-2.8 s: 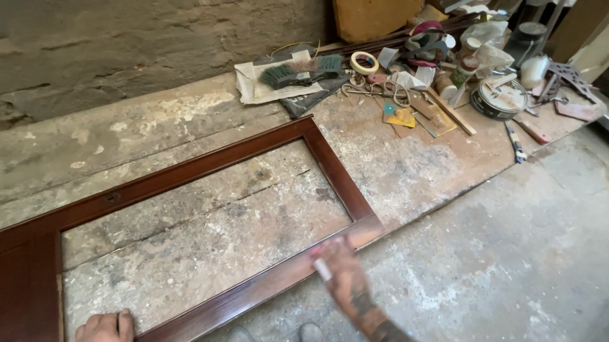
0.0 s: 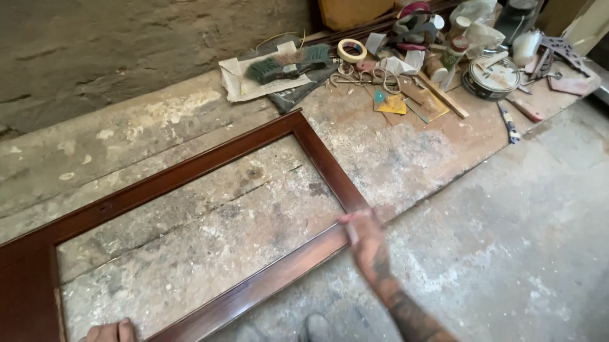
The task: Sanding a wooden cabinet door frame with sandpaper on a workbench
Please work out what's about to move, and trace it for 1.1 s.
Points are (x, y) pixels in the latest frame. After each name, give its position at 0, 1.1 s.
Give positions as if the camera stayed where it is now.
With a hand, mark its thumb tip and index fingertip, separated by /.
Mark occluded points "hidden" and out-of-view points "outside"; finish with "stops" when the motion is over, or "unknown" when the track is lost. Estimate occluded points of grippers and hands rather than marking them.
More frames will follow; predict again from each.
right hand: (355, 218)/(339, 221) (334, 236)/(338, 223)

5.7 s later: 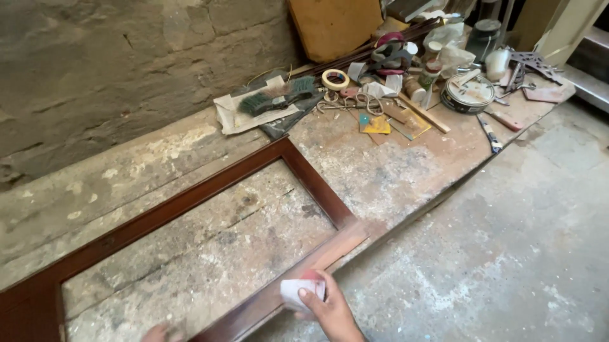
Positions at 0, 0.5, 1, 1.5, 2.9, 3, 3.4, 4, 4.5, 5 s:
folded pale sandpaper: (301, 293) (296, 303) (262, 281) (303, 260) (347, 226) (335, 249) (334, 247) (346, 237) (325, 262) (354, 241)
left hand: (204, 338)/(209, 315) (287, 301)/(300, 289) (282, 299)/(296, 270) (324, 275)/(331, 251) (358, 241)/(362, 222) (352, 252)/(355, 233) (353, 252)/(358, 229) (362, 253)/(368, 235) (345, 281)/(348, 250) (375, 251)/(376, 233)
right hand: (303, 292)/(307, 278) (319, 303)/(307, 303) (418, 314)/(415, 313) (370, 244)/(360, 228) (373, 247)/(364, 230) (373, 248)/(363, 229) (372, 251)/(363, 226) (370, 256)/(364, 230) (369, 252)/(366, 228) (375, 258)/(366, 235)

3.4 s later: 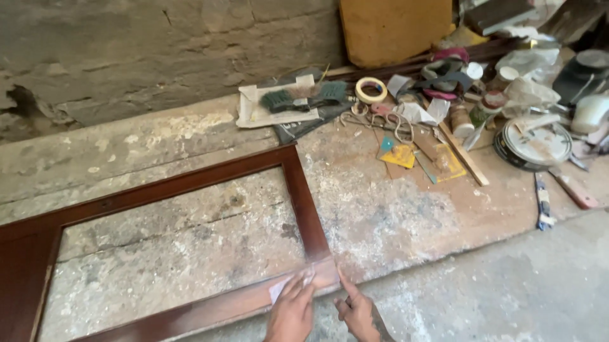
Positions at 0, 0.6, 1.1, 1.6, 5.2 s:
folded pale sandpaper: (289, 285) (307, 277) (279, 296) (316, 284) (282, 244)
left hand: (308, 297)/(322, 274) (319, 301)/(331, 284) (292, 323)/(307, 291) (332, 304)/(342, 284) (288, 262)/(297, 249)

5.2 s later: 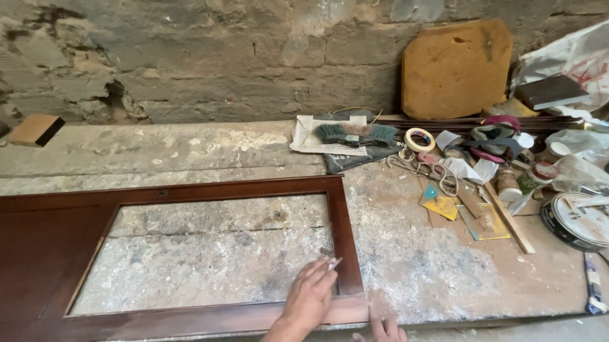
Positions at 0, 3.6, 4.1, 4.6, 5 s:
folded pale sandpaper: (327, 265) (280, 298) (296, 334) (185, 338) (244, 336)
left hand: (331, 284)/(341, 273) (297, 309)/(305, 290) outside/(326, 337) outside/(217, 324) outside/(274, 335)
right hand: (351, 332)/(372, 307) (347, 335)/(323, 279) (373, 341)/(378, 312) stops

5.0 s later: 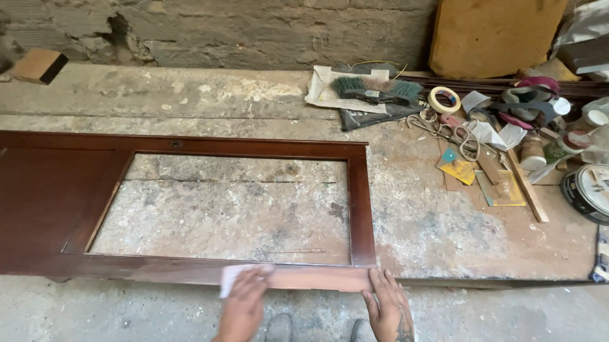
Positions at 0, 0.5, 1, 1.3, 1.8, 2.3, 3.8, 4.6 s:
folded pale sandpaper: (243, 278) (204, 275) (220, 272) (187, 273) (242, 283) (252, 280) (159, 282) (144, 271)
left hand: (257, 294)/(271, 279) (222, 288)/(236, 280) (234, 289)/(245, 276) (200, 284)/(213, 274) (255, 297)/(269, 277) (260, 296)/(276, 274) (178, 286)/(188, 282) (157, 291)/(169, 273)
right hand: (365, 293)/(372, 269) (365, 291)/(372, 268) (363, 287)/(370, 265) (364, 283)/(369, 262) (359, 287)/(368, 263) (352, 283)/(367, 261) (340, 276)/(356, 257) (341, 275)/(357, 257)

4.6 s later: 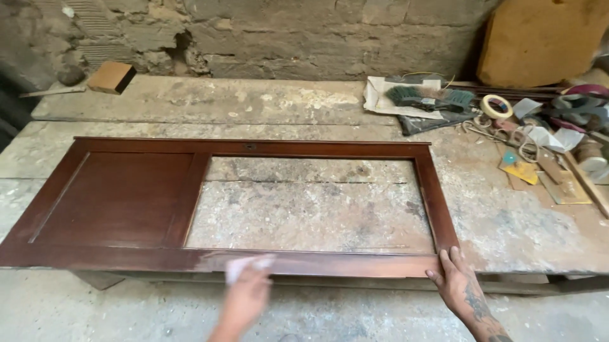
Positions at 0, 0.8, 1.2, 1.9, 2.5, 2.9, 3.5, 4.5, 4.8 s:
folded pale sandpaper: (247, 267) (227, 265) (241, 268) (254, 275) (291, 275) (225, 268) (229, 233) (327, 236) (329, 237)
dark wooden cabinet door frame: (188, 199) (188, 199) (188, 199) (188, 199) (188, 199) (189, 201) (194, 173) stops
left hand: (262, 286)/(269, 270) (246, 280)/(255, 265) (255, 281)/(265, 269) (271, 286)/(278, 274) (305, 291)/(315, 281) (243, 278)/(248, 271) (244, 241)/(249, 228) (304, 235)/(304, 221) (235, 229)/(235, 221)
right hand: (429, 272)/(441, 254) (428, 270)/(440, 260) (429, 272)/(442, 256) (430, 272)/(442, 261) (428, 272)/(440, 262) (422, 276)/(431, 252) (399, 244)/(406, 221) (332, 224)/(329, 214) (325, 252)/(312, 229)

